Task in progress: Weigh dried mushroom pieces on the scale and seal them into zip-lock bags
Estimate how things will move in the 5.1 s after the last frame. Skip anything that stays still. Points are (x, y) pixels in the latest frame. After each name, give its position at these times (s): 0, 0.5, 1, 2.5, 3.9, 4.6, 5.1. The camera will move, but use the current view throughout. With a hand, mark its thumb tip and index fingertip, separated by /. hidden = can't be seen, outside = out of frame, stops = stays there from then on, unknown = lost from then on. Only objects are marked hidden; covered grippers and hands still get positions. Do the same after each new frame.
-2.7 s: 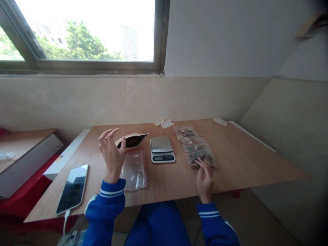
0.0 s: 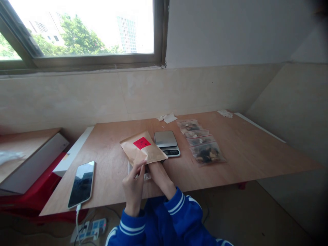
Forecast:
brown paper pouch with red label: (143, 149) (139, 141) (135, 138) (134, 140) stops
handful of dried mushroom pieces: hidden (160, 162) (165, 136) stops
left hand: (143, 166)/(144, 162) (136, 151)/(136, 148) (131, 148)/(131, 146) (126, 152)/(125, 150) (130, 159)/(128, 157) (135, 158)/(133, 155) (136, 154)/(134, 151)
right hand: (142, 163)/(137, 157) (157, 159)/(157, 149) (162, 136)/(162, 129) (176, 165)/(173, 163) unknown

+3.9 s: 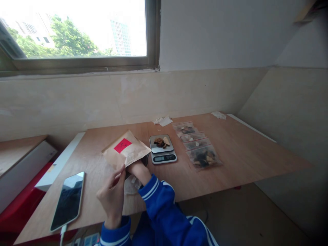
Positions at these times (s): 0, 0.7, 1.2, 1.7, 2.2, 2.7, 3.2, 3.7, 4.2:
left hand: (123, 170)/(120, 167) (128, 168)/(126, 164) (129, 163)/(127, 160) (122, 160)/(119, 158) (120, 161)/(117, 159) (119, 162)/(117, 159) (123, 164)/(120, 161) (127, 171)/(124, 167) (129, 170)/(126, 166)

